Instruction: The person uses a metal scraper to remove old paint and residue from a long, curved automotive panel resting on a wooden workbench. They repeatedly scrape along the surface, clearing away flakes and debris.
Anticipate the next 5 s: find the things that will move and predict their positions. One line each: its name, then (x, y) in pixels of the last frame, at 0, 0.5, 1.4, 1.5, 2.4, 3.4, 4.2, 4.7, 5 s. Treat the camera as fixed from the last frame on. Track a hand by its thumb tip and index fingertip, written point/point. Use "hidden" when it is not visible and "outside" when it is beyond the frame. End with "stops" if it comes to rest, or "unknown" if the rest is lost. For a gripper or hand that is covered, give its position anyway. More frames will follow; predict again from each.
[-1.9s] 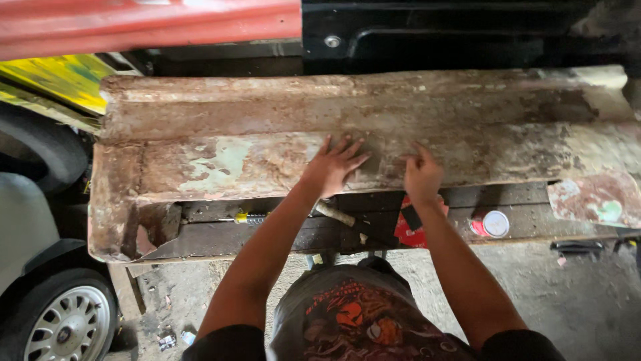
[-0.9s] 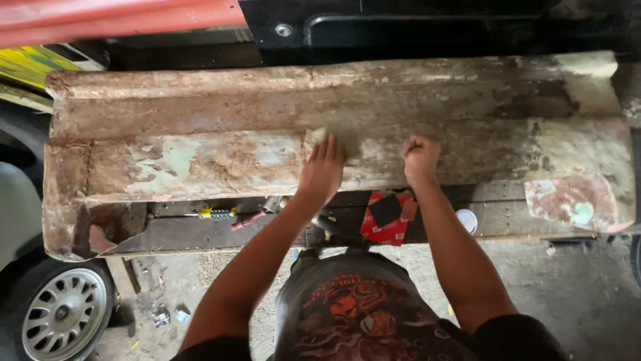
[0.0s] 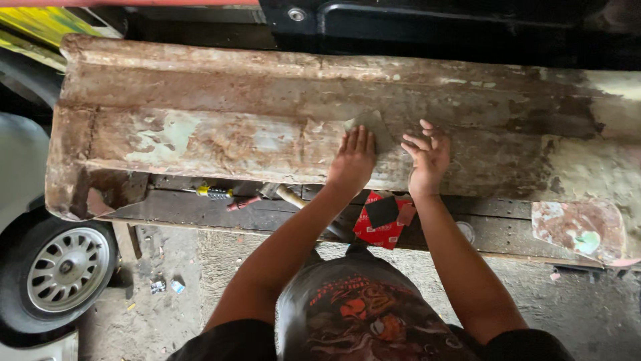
small sandpaper sheet: (367, 126) (305, 122) (303, 131) (294, 120) (288, 128) (268, 139) (279, 147) (279, 141) (274, 132)
left hand: (368, 151)/(368, 128) (314, 139)/(314, 113) (306, 147)/(305, 122) (305, 142)/(306, 117) (295, 148)/(292, 141) (305, 148)/(302, 123) (277, 163)/(271, 125) (275, 165)/(278, 151) (253, 140)/(249, 114)
right hand: (416, 140)/(430, 120) (406, 139)/(413, 123) (400, 135)/(404, 120) (399, 135)/(404, 121) (393, 131)/(395, 119) (394, 133)/(396, 121) (333, 152)/(330, 136) (291, 154)/(283, 135) (283, 140)/(272, 116)

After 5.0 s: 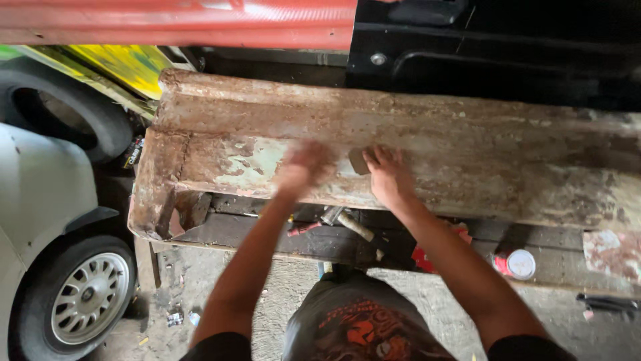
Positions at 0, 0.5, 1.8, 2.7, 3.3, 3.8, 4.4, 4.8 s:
small sandpaper sheet: (362, 160) (327, 158) (308, 172) (309, 168) (303, 152) (261, 146) (243, 156) (236, 153)
long weathered automotive panel: (413, 155) (405, 149) (394, 155) (386, 155) (388, 157) (373, 154) (371, 151) (367, 151)
left hand: (335, 168)/(331, 144) (283, 152)/(276, 129) (244, 146)/(243, 122) (236, 150)/(228, 131) (234, 150)/(230, 130) (221, 144)/(213, 126) (219, 147)/(213, 129) (215, 142)/(209, 128)
right hand: (370, 169)/(361, 146) (330, 174)/(330, 154) (306, 183)/(314, 158) (306, 175)/(315, 155) (293, 161)/(300, 143) (260, 160)/(260, 139) (244, 173)/(239, 147) (231, 162)/(232, 143)

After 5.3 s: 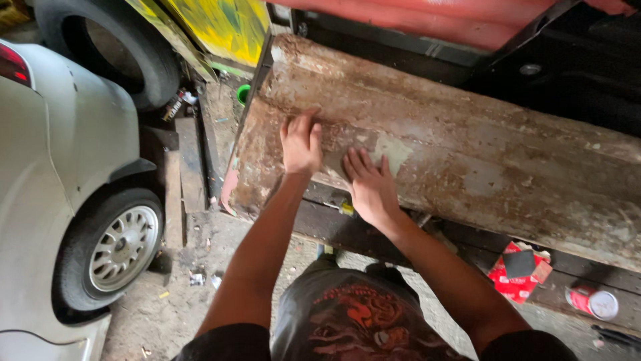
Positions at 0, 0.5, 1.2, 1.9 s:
small sandpaper sheet: (344, 164) (362, 159) (359, 137) (348, 142)
left hand: (318, 125)/(318, 107) (308, 133)/(297, 104) (315, 144)/(310, 116) (295, 128)/(290, 107)
right hand: (346, 177)/(344, 151) (367, 173)/(364, 148) (357, 146)/(364, 124) (342, 155)/(345, 133)

